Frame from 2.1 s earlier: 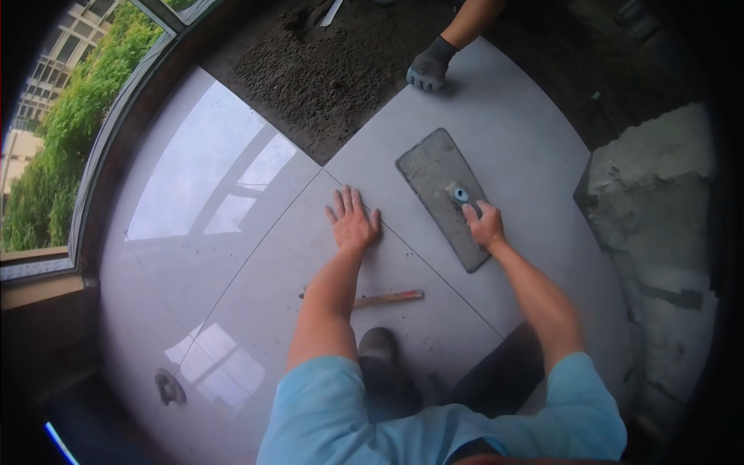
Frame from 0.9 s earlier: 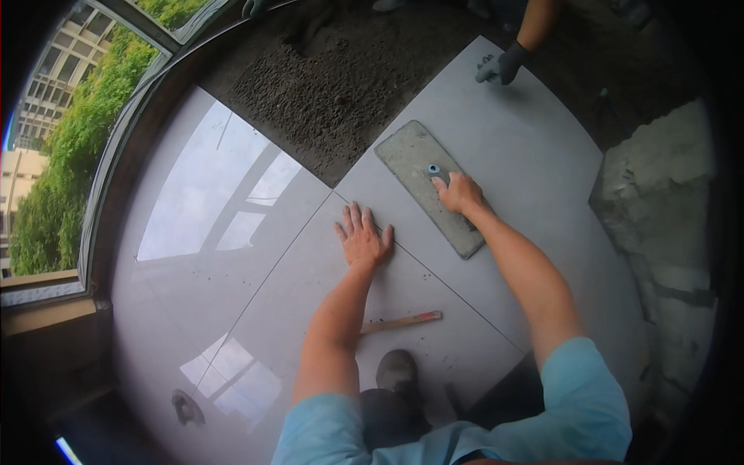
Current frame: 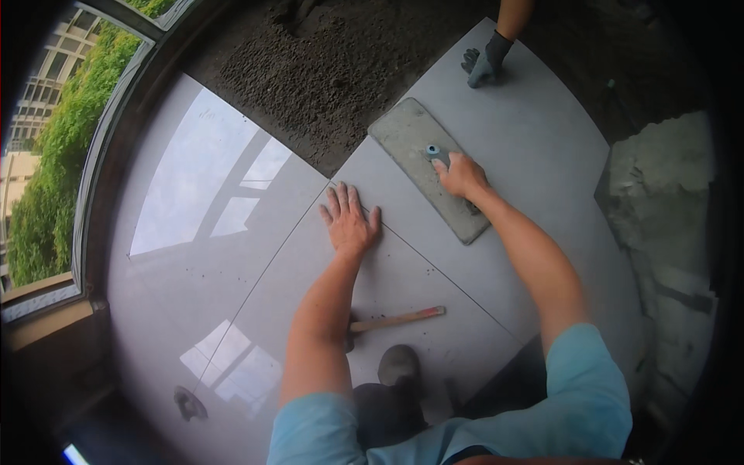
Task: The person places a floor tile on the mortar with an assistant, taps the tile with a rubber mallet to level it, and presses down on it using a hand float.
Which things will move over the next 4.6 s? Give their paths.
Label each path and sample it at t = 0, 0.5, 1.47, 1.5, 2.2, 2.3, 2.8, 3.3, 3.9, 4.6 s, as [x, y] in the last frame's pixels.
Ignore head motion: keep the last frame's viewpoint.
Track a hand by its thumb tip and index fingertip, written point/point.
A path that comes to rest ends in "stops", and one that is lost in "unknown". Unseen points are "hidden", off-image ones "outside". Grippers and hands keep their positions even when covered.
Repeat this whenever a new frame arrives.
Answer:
rectangular grey hand float: [429, 170] [440, 189] [521, 264] [525, 267] [562, 321] [575, 327] [581, 339] [599, 350] [600, 365] [599, 354]
right hand: [437, 160]/[451, 164] [447, 181]/[463, 180] [528, 277]/[536, 268] [531, 279]/[540, 270] [562, 328]/[566, 323] [573, 331]/[576, 328] [579, 338]/[579, 336] [608, 346]/[599, 345] [600, 365]/[593, 365] [601, 353]/[595, 353]

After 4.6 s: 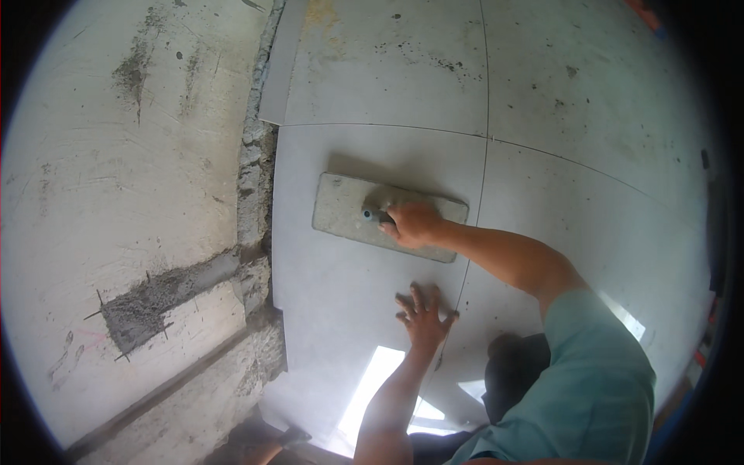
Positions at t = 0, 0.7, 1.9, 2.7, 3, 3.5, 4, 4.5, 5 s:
rectangular grey hand float: [388, 216] [408, 205] [366, 368] [357, 428] [359, 426] [359, 426] [359, 428] [355, 433] [357, 436]
left hand: [456, 318]/[433, 287] [455, 318]/[432, 289] [394, 449]/[388, 456] stops
right hand: [384, 228]/[393, 218] [390, 222]/[401, 217] [369, 361]/[354, 345] [357, 424]/[345, 416] [359, 421]/[346, 414] [361, 421]/[349, 414] [360, 422]/[349, 417] [361, 426]/[350, 420] [366, 430]/[355, 424]

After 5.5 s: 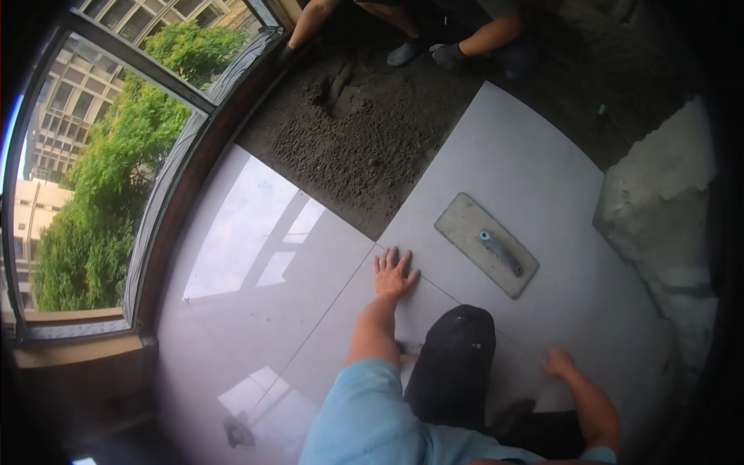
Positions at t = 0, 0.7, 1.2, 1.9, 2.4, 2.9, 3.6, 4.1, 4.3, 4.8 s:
left hand: [418, 272]/[408, 252] [396, 375]/[391, 373] outside unknown
right hand: [543, 364]/[549, 350] [621, 324]/[627, 315] [628, 433]/[633, 423] unknown

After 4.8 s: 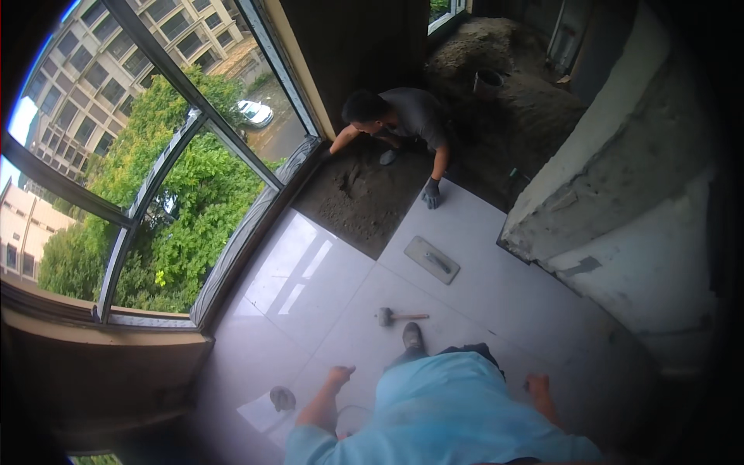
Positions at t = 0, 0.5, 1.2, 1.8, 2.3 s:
left hand: [355, 366]/[351, 370] [353, 304]/[334, 297] [369, 351]/[370, 354] [356, 331]/[358, 331] [359, 333]/[361, 333]
right hand: [529, 375]/[530, 376] [524, 377]/[525, 377] [522, 388]/[521, 388] [528, 377]/[528, 378] [583, 328]/[590, 326]

